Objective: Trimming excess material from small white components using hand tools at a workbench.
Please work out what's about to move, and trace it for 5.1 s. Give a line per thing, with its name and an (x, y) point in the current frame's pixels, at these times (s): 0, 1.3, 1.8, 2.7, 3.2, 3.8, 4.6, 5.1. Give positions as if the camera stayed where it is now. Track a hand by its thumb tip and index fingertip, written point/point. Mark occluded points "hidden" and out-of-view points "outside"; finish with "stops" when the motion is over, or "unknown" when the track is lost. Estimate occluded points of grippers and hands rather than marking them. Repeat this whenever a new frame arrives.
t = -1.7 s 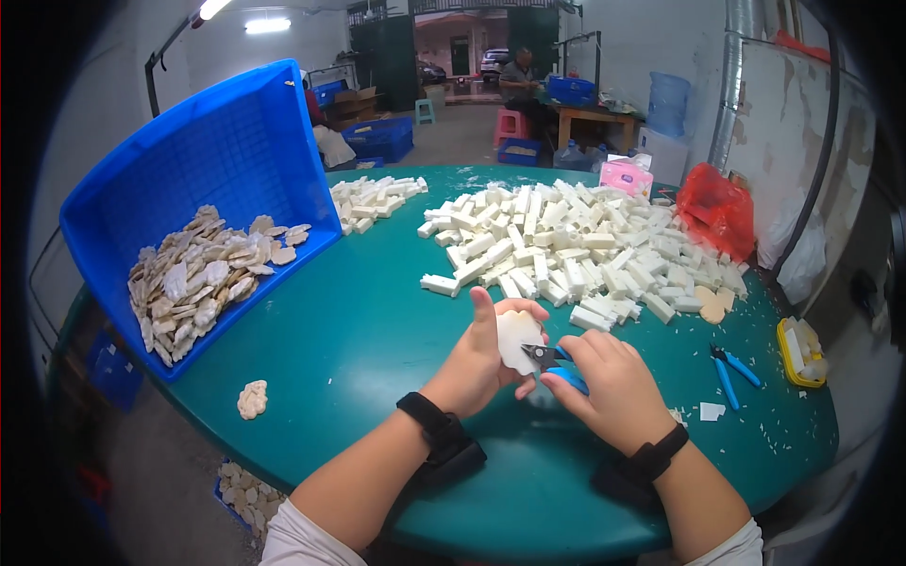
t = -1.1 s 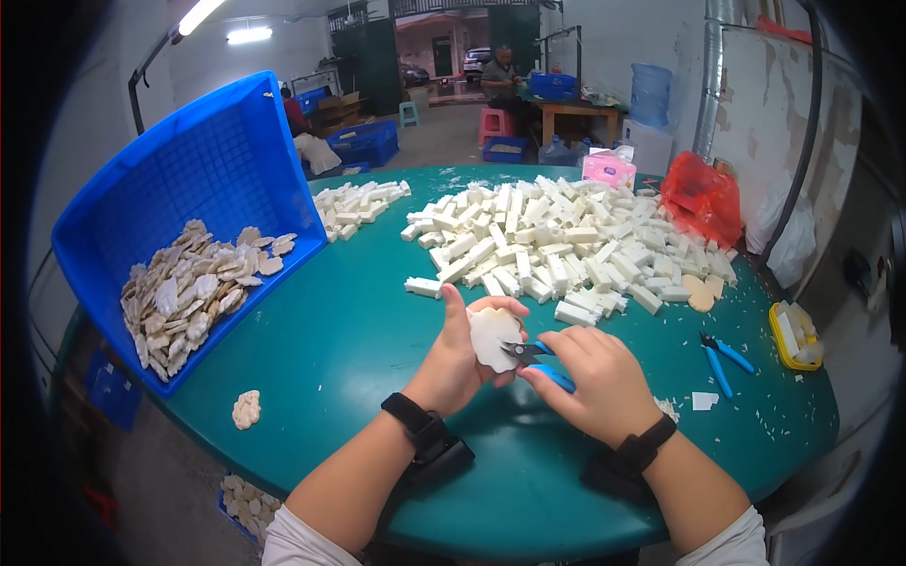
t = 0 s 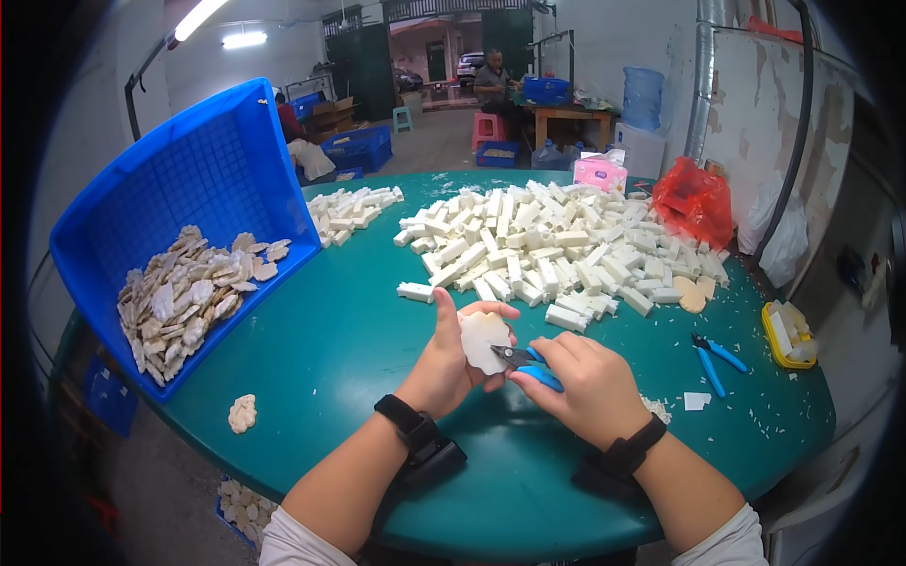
blue-handled flush cutters: (525, 362) (543, 401) stops
white rectangular block: hidden hidden hidden hidden (637, 300) (540, 352) stops
left hand: (433, 281)/(514, 318) (479, 307)/(478, 337) (467, 300)/(469, 324) (464, 299)/(474, 323) (477, 316)/(473, 347) (535, 370)/(536, 326) (547, 382)/(531, 394) (552, 379)/(544, 389)
right hand: (522, 383)/(543, 354) (592, 328)/(589, 293) (591, 333)/(578, 300) (618, 324)/(600, 300) (645, 340)/(639, 330) (541, 379)/(550, 339) (549, 369)/(541, 324) (548, 365)/(564, 344)

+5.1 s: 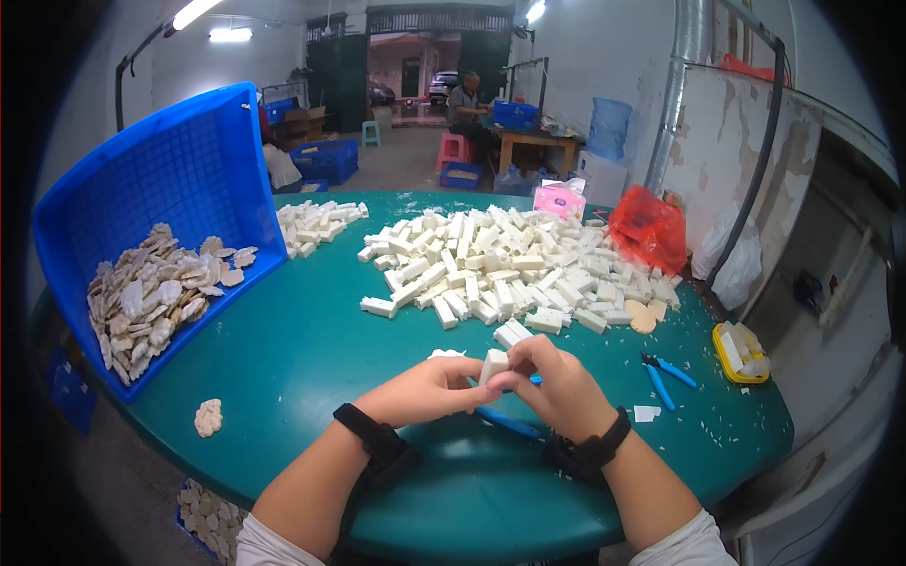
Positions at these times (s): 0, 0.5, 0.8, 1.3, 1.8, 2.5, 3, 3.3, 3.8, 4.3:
dark blue craft knife: hidden (517, 377) (543, 365) (533, 319) (491, 377) (482, 388) (486, 387) (485, 388) (489, 380) (509, 363)
white rectangular block: (494, 369) (490, 396) (471, 353) (446, 344) (438, 344) (451, 365) (454, 366) (454, 368) (452, 366) (445, 363)
left hand: (505, 391)/(497, 401) (496, 413)/(475, 414) (483, 372)/(479, 378) (456, 353)/(451, 341) (469, 347)/(455, 322) (484, 366)/(480, 353) (484, 369)/(480, 358) (482, 371)/(479, 359) (479, 369)/(476, 357) (476, 365)/(473, 357)
right hand: (500, 378)/(515, 359) (531, 409)/(551, 403) (551, 379)/(564, 381) (544, 329)/(545, 328) (495, 385)/(497, 386) (484, 390)/(507, 399) (487, 389)/(505, 396) (486, 389)/(504, 397) (490, 381)/(513, 397) (504, 364)/(526, 382)

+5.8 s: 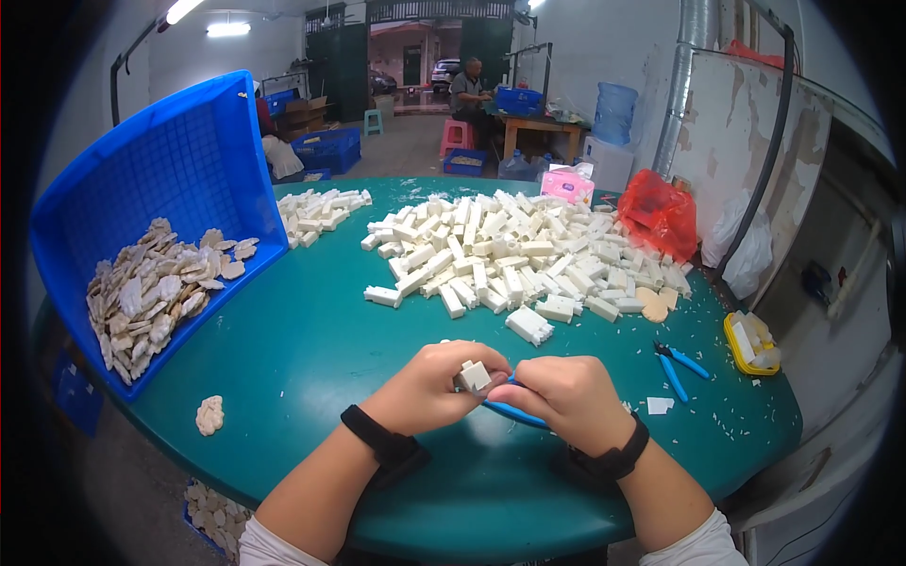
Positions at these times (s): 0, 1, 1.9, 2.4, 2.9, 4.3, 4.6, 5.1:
dark blue craft knife: (507, 391) (517, 365) (509, 393) (508, 391) (506, 391) (537, 358) (552, 351) (557, 350)
white rectangular block: (473, 376) (458, 367) (472, 379) (472, 383) (468, 384) (463, 354) (459, 356) (466, 344)
left hand: (497, 389)/(504, 370) (492, 375)/(499, 362) (500, 394)/(511, 374) (493, 399)/(509, 373) (489, 405)/(495, 388) (490, 371)/(503, 337) (486, 369)/(506, 341) (499, 354)/(493, 351)
right hand: (494, 399)/(520, 391) (510, 373)/(547, 376) (491, 410)/(522, 395) (494, 405)/(515, 392) (490, 406)/(528, 399) (516, 366)/(549, 369) (527, 354)/(556, 364) (539, 351)/(564, 363)

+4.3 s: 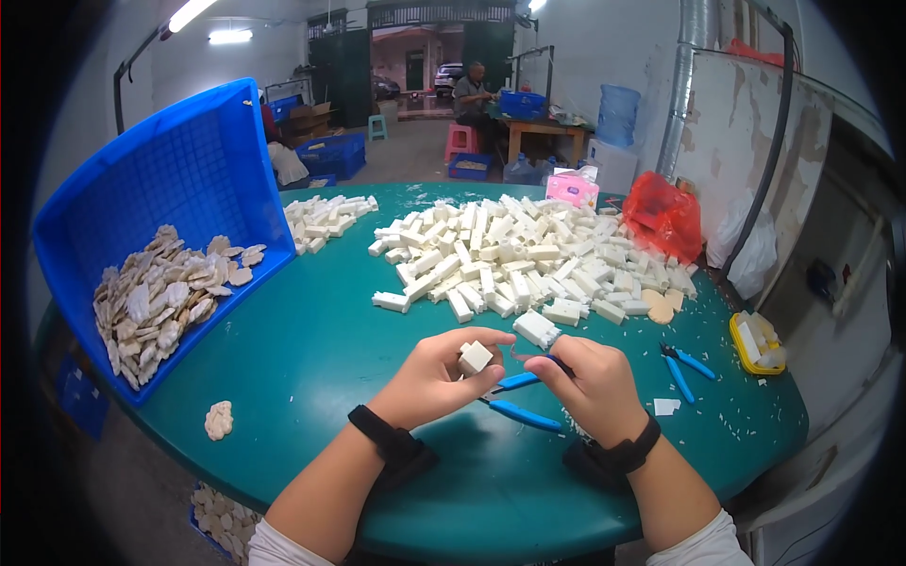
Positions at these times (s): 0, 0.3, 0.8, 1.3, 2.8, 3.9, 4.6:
dark blue craft knife: (546, 361) (560, 354) (566, 353) (519, 394) (532, 372) (525, 373) (514, 380)
white rectangular block: (473, 358) (469, 359) (476, 348) (473, 378) (485, 354) (478, 354) (475, 362)
left hand: (500, 374)/(512, 341) (496, 373)/(515, 345) (508, 358)/(502, 354) (503, 373)/(477, 386) (506, 369)/(490, 348) (502, 368)/(487, 357) (499, 375)/(484, 360)
right hand: (525, 369)/(558, 372) (536, 357)/(564, 367) (548, 354)/(572, 366) (500, 408)/(538, 403) (517, 373)/(548, 387) (516, 377)/(545, 393) (511, 382)/(538, 401)

